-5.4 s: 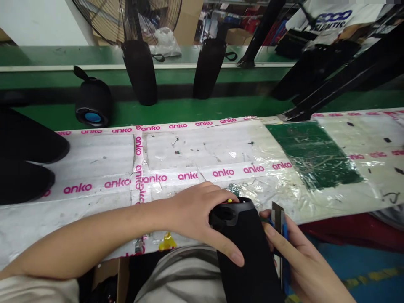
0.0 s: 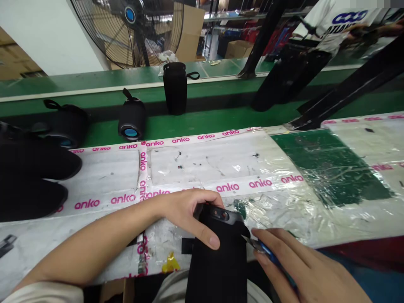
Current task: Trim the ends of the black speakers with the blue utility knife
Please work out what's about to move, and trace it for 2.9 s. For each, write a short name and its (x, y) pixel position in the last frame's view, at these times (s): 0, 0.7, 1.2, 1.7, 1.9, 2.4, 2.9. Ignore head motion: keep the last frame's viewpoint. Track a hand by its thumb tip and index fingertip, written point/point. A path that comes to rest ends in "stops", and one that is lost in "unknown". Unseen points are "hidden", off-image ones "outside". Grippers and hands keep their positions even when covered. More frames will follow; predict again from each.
black cylindrical speaker: (218, 259) (215, 253) (219, 255) (219, 267) (220, 269) (218, 267) (222, 275)
blue utility knife: (265, 251) hidden hidden (265, 234) (256, 240) (255, 243) (250, 230)
left hand: (220, 258)/(217, 220) (240, 286)/(214, 221) (245, 276)/(216, 224) (247, 283)/(216, 223) (246, 284)/(216, 224) (253, 294)/(216, 226) (257, 284)/(220, 228)

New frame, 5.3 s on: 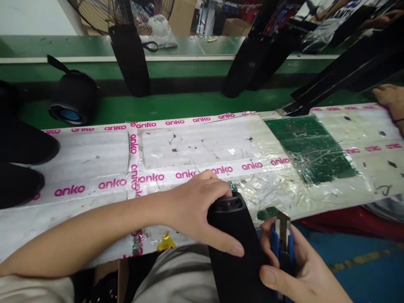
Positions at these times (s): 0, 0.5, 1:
black cylindrical speaker: (239, 252) (240, 248) (215, 238)
left hand: (249, 266)/(220, 208) (238, 260)/(222, 212) (204, 237)/(205, 197)

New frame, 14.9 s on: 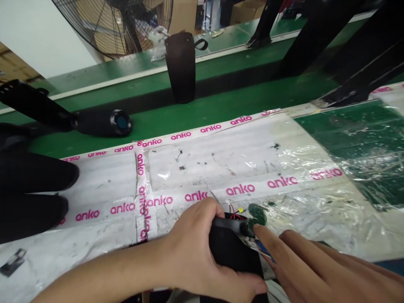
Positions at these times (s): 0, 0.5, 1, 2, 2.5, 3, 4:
black cylindrical speaker: (232, 263) (232, 265) (233, 267) (241, 297) (215, 302) outside outside
blue utility knife: hidden hidden (268, 246) (276, 279) outside (280, 290) (275, 269)
left hand: (263, 294)/(218, 223) (264, 292)/(220, 228) (265, 290)/(223, 229) outside/(222, 233) (248, 293)/(228, 220) outside/(227, 250) outside/(227, 239)

